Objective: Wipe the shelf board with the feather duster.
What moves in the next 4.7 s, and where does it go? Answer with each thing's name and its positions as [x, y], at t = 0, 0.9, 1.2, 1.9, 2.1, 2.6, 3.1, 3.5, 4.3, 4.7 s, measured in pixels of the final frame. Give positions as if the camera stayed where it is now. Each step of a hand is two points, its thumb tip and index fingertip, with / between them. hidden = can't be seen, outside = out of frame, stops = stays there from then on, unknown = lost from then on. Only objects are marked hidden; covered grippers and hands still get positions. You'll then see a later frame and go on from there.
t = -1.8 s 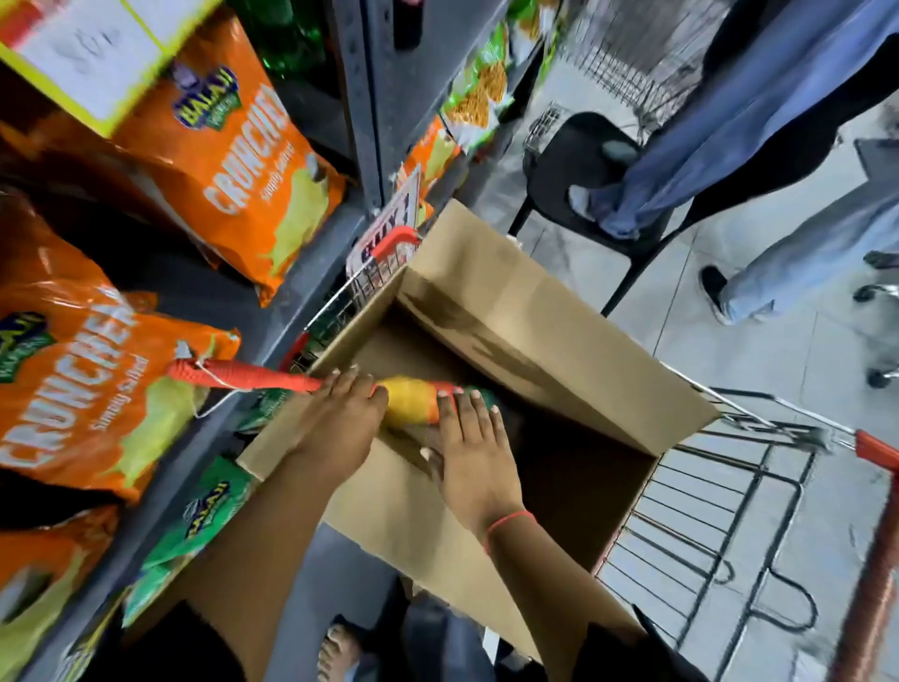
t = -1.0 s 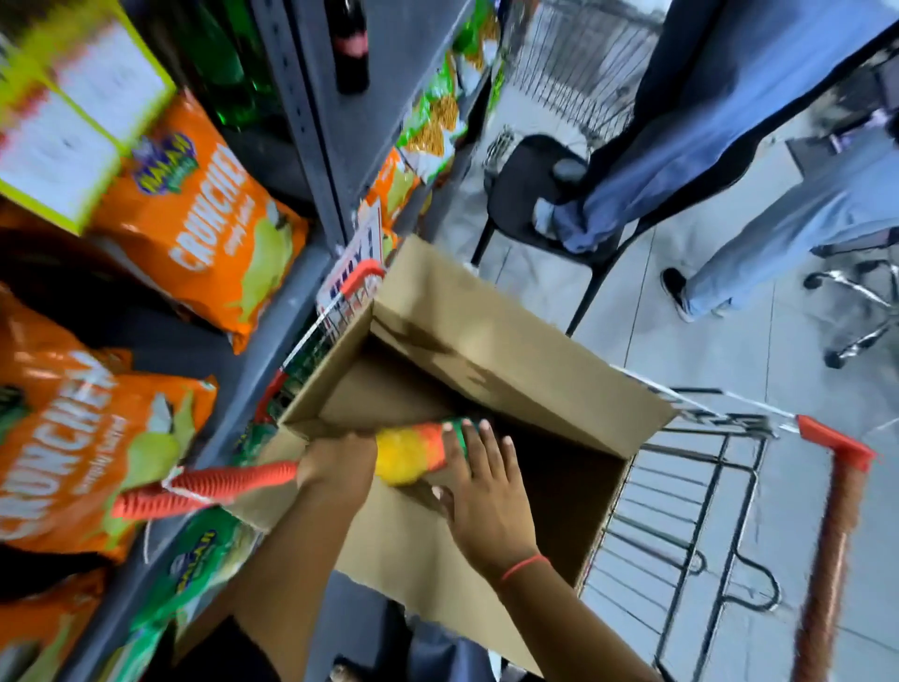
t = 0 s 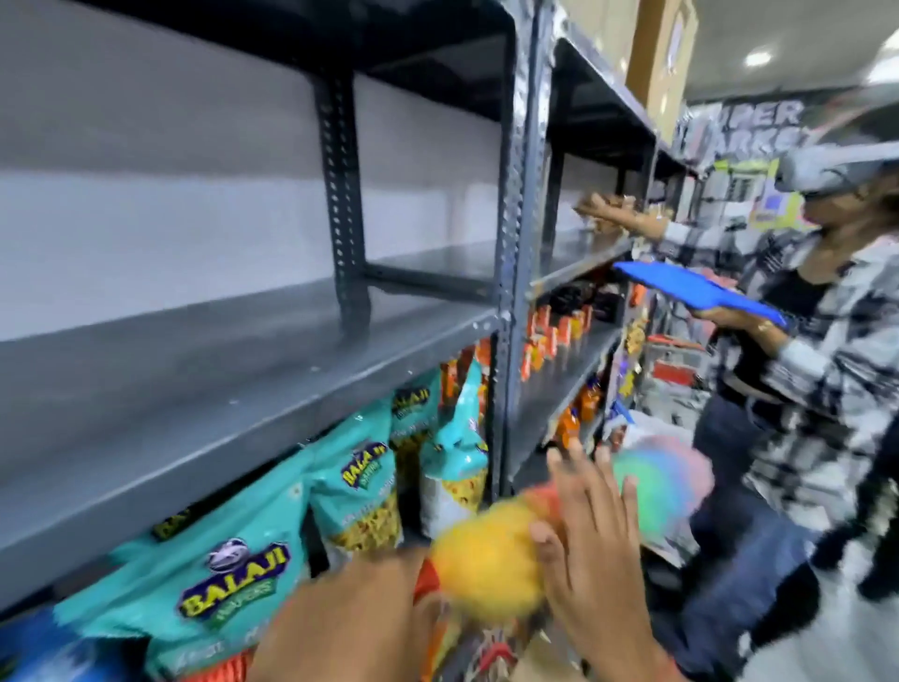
rainbow feather duster with red handle: hidden [80, 347] [103, 367] [203, 321] [175, 328] [95, 313] outside outside outside hidden

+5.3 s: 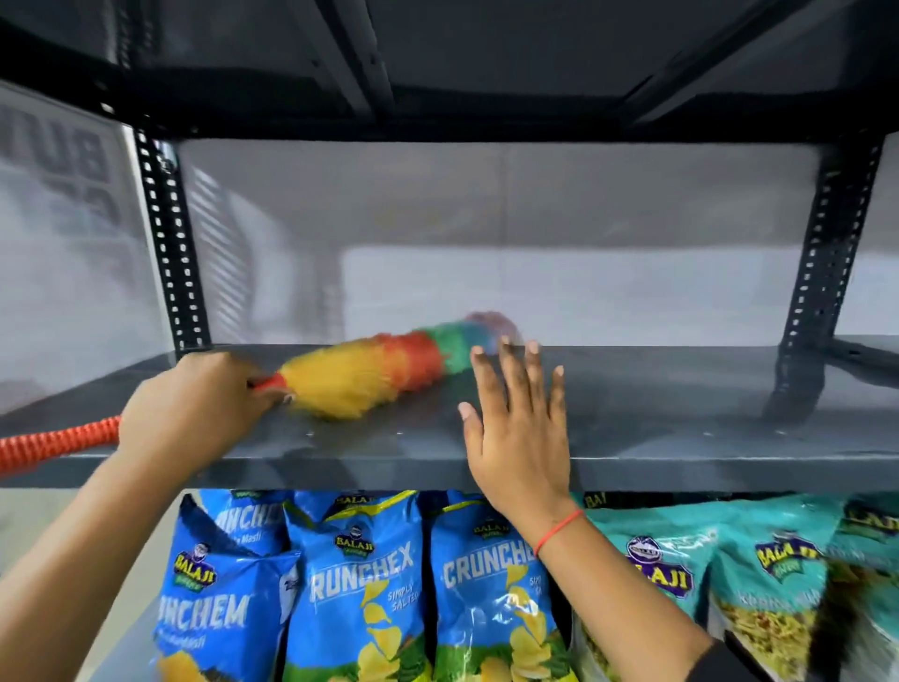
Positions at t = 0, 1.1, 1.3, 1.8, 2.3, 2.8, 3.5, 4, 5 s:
rainbow feather duster with red handle: [334, 378] [66, 457] outside [153, 424] [331, 415] [436, 400] [458, 410] [555, 387] [690, 350]
left hand: [294, 383]/[276, 388] outside outside [107, 433]/[53, 460] [289, 418]/[276, 419] [406, 388]/[377, 395] [411, 406]/[394, 426] [514, 375]/[475, 387] [652, 346]/[618, 371]
right hand: [463, 395]/[482, 343] [264, 418]/[290, 367] [263, 416]/[293, 366] [266, 409]/[291, 358] [344, 403]/[369, 346] [449, 382]/[476, 332] [472, 379]/[504, 328] [614, 365]/[643, 323] [692, 374]/[690, 340]

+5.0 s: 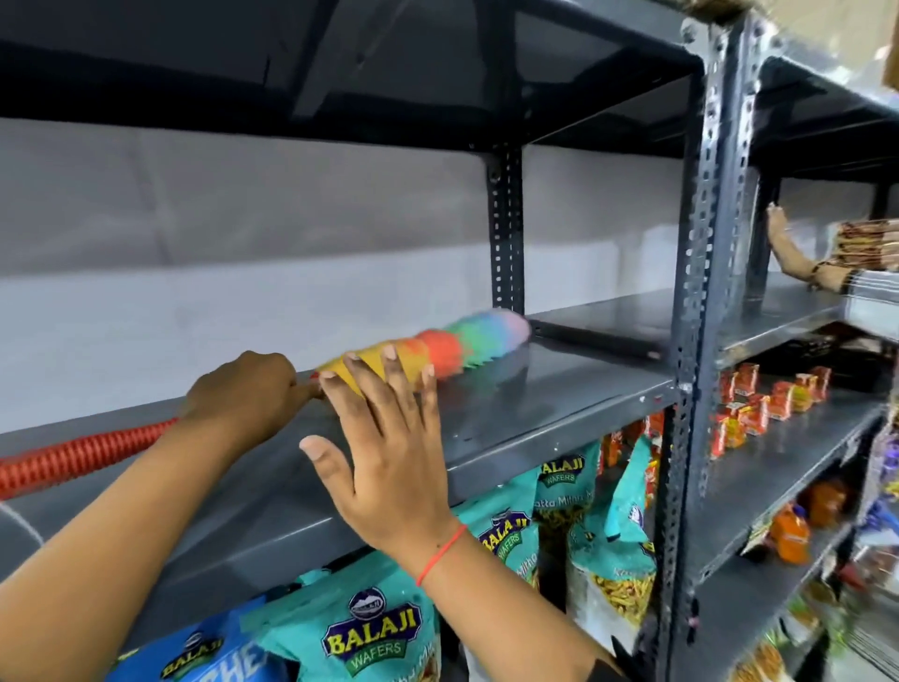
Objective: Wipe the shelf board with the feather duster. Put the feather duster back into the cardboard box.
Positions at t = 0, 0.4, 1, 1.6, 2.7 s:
rainbow feather duster with red handle: [362, 368] [378, 431] outside outside outside
left hand: [320, 372]/[284, 412] [339, 451]/[267, 477] outside outside outside
right hand: [312, 416]/[331, 365] [396, 434]/[438, 360] outside/[722, 627] outside outside

